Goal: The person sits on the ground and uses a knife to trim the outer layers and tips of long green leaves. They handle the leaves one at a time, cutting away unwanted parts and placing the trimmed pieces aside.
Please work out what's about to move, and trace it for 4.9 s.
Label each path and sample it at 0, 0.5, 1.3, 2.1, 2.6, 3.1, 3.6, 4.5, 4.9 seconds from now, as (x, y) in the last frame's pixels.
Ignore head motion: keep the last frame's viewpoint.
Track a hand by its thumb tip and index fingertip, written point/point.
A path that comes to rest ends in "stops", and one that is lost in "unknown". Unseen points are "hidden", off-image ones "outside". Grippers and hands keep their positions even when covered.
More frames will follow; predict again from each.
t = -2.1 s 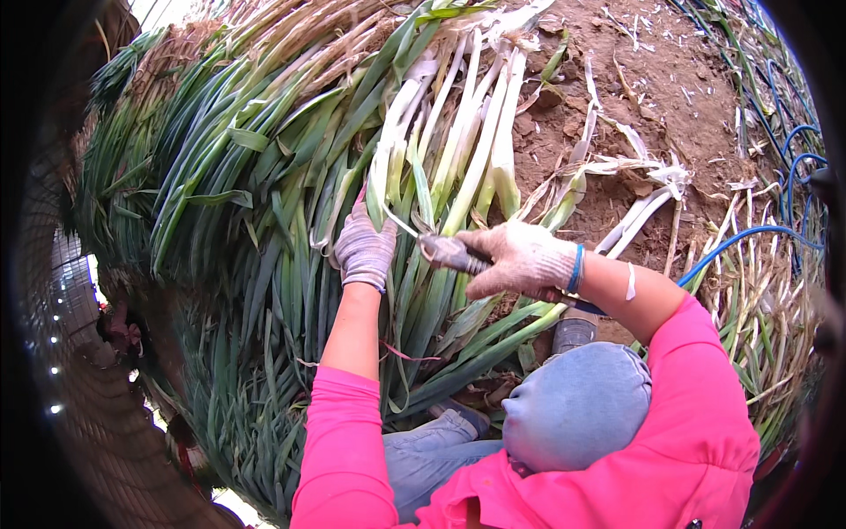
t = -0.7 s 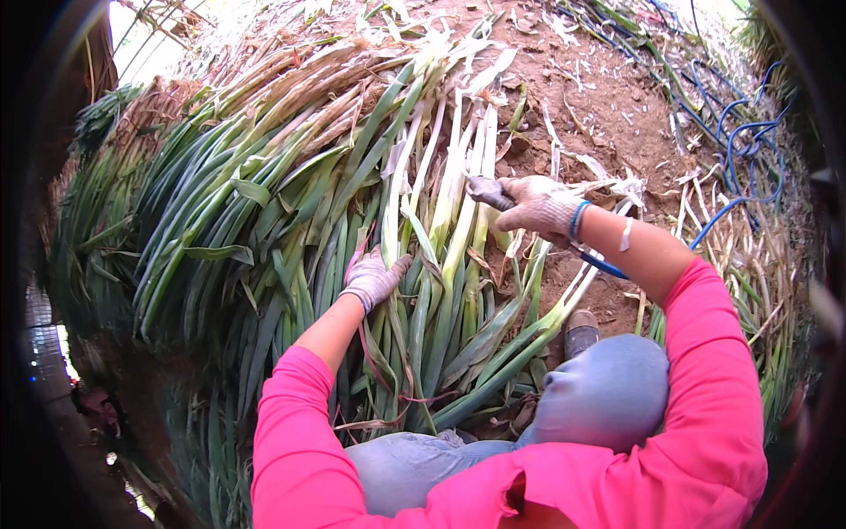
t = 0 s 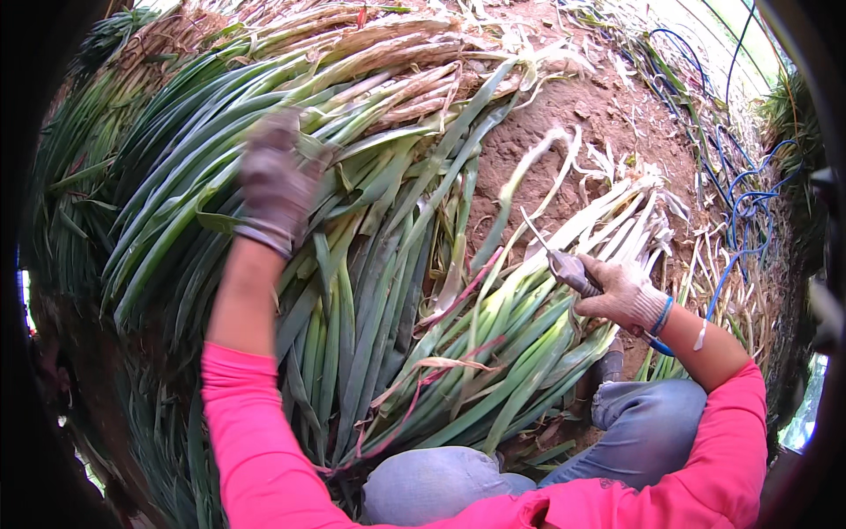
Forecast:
metal air-nozzle peeling tool with blue hose: (568, 268) (571, 269) (530, 301) (517, 318) (533, 218) (528, 138) (502, 287) (505, 202) (523, 133)
bunch of green onions with dry skins: (238, 145) (288, 168) (406, 288) (434, 283) (439, 279) (446, 274) (426, 287) (439, 289) (457, 271)
left hand: (330, 140)/(302, 109) (233, 231)/(240, 235) (420, 403)/(369, 365) (414, 300)/(407, 266) (413, 301)/(400, 268) (415, 301)/(401, 269) (389, 258)/(333, 212) (390, 262)/(334, 214) (391, 264)/(339, 218)
right hand: (579, 310)/(579, 254) (584, 313)/(582, 260) (561, 341)/(538, 285) (554, 352)/(527, 306) (549, 256)/(535, 221) (534, 174)/(539, 162) (540, 321)/(513, 283) (527, 249)/(521, 227) (524, 167)/(525, 164)

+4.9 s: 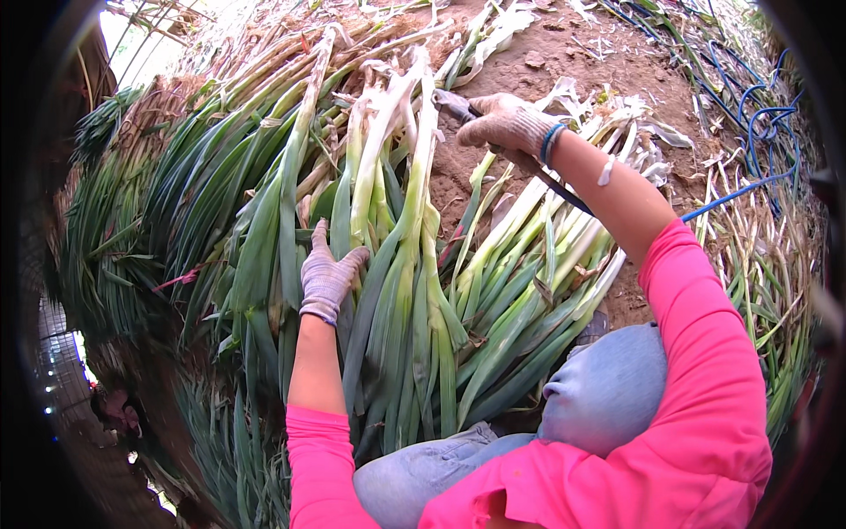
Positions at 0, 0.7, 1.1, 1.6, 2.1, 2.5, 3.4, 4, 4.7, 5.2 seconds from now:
metal air-nozzle peeling tool with blue hose: (453, 106) (485, 254) (500, 271) (472, 180) (439, 100) (441, 200) (439, 243) (412, 147) (469, 241) (443, 143)
bunch of green onions with dry skins: (397, 251) (472, 302) (489, 291) stops
small bunch of slender green onions: hidden (356, 215) (356, 215) (356, 215) (365, 200) (370, 200) (363, 241) (368, 237) (389, 209) (380, 247)
left hand: (365, 253)/(320, 222) (514, 379)/(497, 332) (456, 284)/(432, 253) (455, 282)/(439, 255) (380, 222)/(338, 197) (384, 217)/(352, 198) (368, 270)/(354, 241) (378, 275)/(362, 245) (406, 224)/(362, 193) (398, 272)/(367, 237)
right hand: (460, 139)/(470, 134) (524, 277)/(492, 235) (538, 296)/(511, 262) (501, 209)/(497, 188) (457, 128)/(463, 107) (471, 233)/(461, 202) (475, 272)/(454, 226) (436, 177)/(442, 162) (496, 270)/(478, 229) (460, 179)/(467, 157)

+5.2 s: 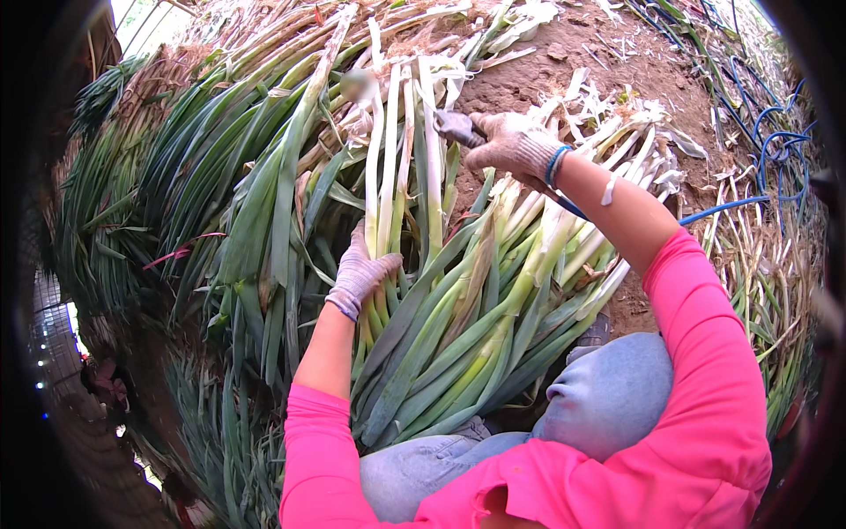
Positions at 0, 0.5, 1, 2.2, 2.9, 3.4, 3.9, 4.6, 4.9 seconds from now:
metal air-nozzle peeling tool with blue hose: (456, 127) (453, 207) (452, 137) (474, 224) (440, 123) (425, 170) (478, 192) (425, 275) (448, 187)
small bunch of slender green onions: (382, 231) (366, 235) (378, 231) (498, 255) (498, 255) hidden hidden hidden hidden
thick green onion with broad leaves: (288, 145) (288, 145) (288, 145) (379, 200) (381, 204) (449, 257) (425, 300) stops
long green onion: hidden hidden hidden hidden hidden hidden (299, 206) (344, 235) (345, 235)
left hand: (398, 258)/(368, 220) (382, 259)/(358, 223) (397, 259)/(376, 230) (385, 232)/(370, 229) (377, 248)/(376, 247) (439, 306)/(420, 280) (274, 227)/(264, 201) (354, 257)/(339, 214) (349, 261)/(334, 224)
right hand: (473, 166)/(480, 144) (484, 241)/(477, 210) (475, 169)/(475, 145) (506, 258)/(486, 218) (457, 158)/(460, 136) (446, 210)/(437, 174) (496, 235)/(490, 188) (464, 310)/(444, 269) (469, 226)/(462, 200)

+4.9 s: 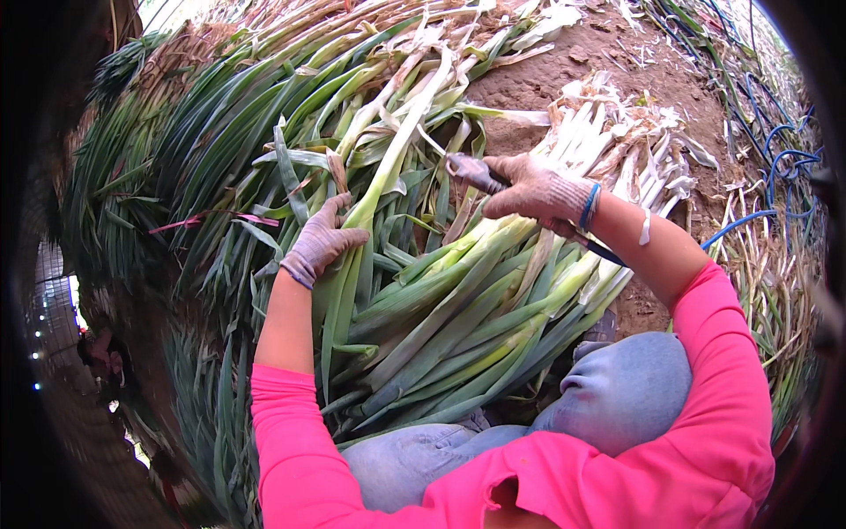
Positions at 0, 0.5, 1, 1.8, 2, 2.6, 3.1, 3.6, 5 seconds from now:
metal air-nozzle peeling tool with blue hose: (471, 171) (479, 90) (453, 222) (483, 99) (458, 138) (435, 123) (472, 78) (442, 118) (447, 85)
long green onion: (364, 212) (371, 221) (370, 219) (412, 232) (389, 206) (389, 206) (426, 203) hidden hidden
green onion with a withered leaf: (348, 143) (348, 143) (348, 143) (348, 143) (348, 143) (344, 157) (393, 185) (448, 196) (448, 196)
left hand: (365, 238)/(352, 201) (371, 242)/(369, 231) (358, 213)/(349, 214) (407, 257)/(393, 236) (372, 197)/(353, 181) (349, 203)/(316, 170) (394, 244)/(373, 207) (397, 190)/(389, 174) (361, 227)/(358, 210)
right hand: (489, 209)/(483, 185) (486, 129)/(492, 117) (481, 259)/(465, 230) (486, 133)/(491, 115) (473, 169)/(472, 152) (448, 159)/(448, 143) (475, 118)/(475, 102) (450, 155)/(457, 138) (456, 113)/(468, 110)

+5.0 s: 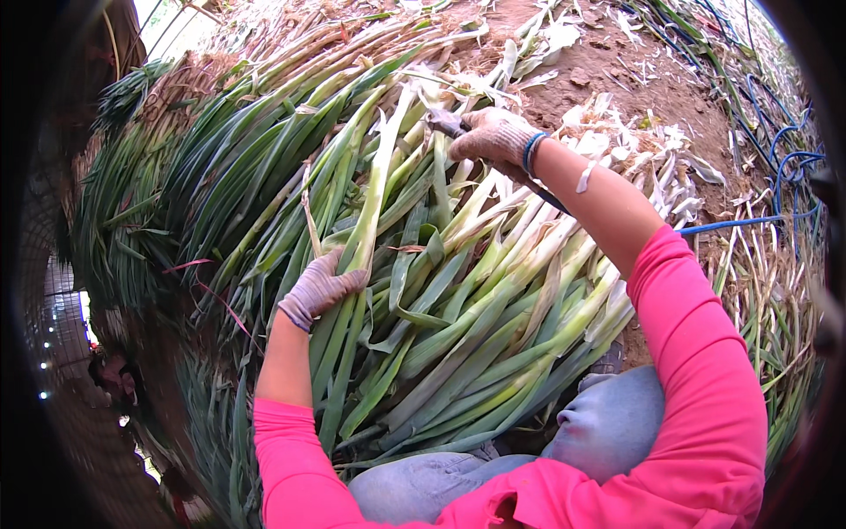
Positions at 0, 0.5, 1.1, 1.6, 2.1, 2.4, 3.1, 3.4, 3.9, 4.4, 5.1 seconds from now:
metal air-nozzle peeling tool with blue hose: (446, 123) (483, 152) (461, 245) (500, 131) (490, 162) (497, 124) (488, 139) (470, 161) (463, 157) (481, 148) (456, 184)
green onion with long white stalk: (362, 245) (431, 271) (493, 318) (465, 322) stops
pale green onion: hidden hidden hidden (409, 140) (404, 156) (398, 190) (391, 209) (391, 209) hidden hidden hidden
slender green onion: hidden hidden hidden hidden hidden hidden (350, 168) (351, 168) (360, 232) (406, 275) (431, 286)
left hand: (367, 272)/(364, 254) (419, 322)/(412, 291) (490, 361)/(476, 330) (385, 156)/(377, 143) (398, 195)/(381, 177) (390, 226)/(376, 207) (368, 191)/(340, 165) (356, 191)/(339, 164) (354, 272)/(345, 242) (395, 326)/(389, 295) (378, 194)/(358, 170)
right hand: (456, 154)/(468, 148) (495, 191)/(500, 169) (491, 280)/(479, 238) (496, 168)/(503, 159) (500, 198)/(502, 182) (501, 153)/(510, 144) (504, 162)/(512, 148) (490, 192)/(489, 171) (479, 192)/(481, 179) (493, 183)/(494, 163) (469, 220)/(470, 199)

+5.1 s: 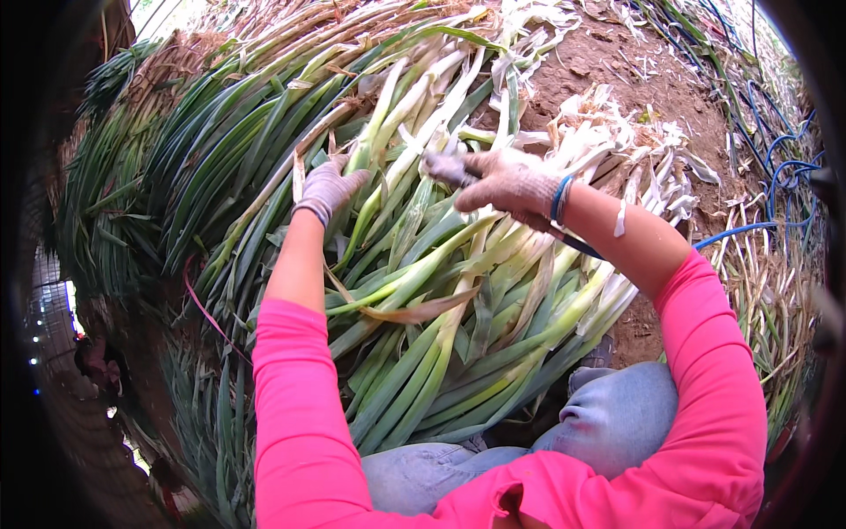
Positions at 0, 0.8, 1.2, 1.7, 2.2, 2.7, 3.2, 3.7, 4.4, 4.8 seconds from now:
metal air-nozzle peeling tool with blue hose: (448, 168) (424, 151) (423, 181) (428, 118) (414, 208) (435, 141) (416, 164) (483, 101) (430, 270) (428, 165)
white-stemmed green onion: (362, 152) (359, 190) (348, 223) (373, 271) (387, 280) (387, 280) (387, 280) hidden hidden hidden
green onion with dangling brown leaf: (271, 189) (271, 189) (271, 189) (271, 189) (271, 189) (273, 198) (304, 150) (367, 209) (355, 224) (356, 228)
left hand: (365, 176)/(344, 151) (358, 227)/(334, 197) (353, 243)/(337, 220) (373, 297)/(364, 270) (319, 220)/(316, 201) (274, 211)/(266, 206) (330, 110)/(318, 121) (371, 241)/(344, 207) (372, 247)/(328, 211) (371, 254)/(336, 222)
right hand: (462, 205)/(463, 184) (442, 194)/(438, 170) (445, 219)/(447, 202) (436, 154)/(447, 139) (435, 239)/(444, 223) (437, 176)/(455, 172) (434, 187)/(449, 186) (476, 142)/(490, 141) (464, 298)/(450, 272) (452, 209)/(445, 188)

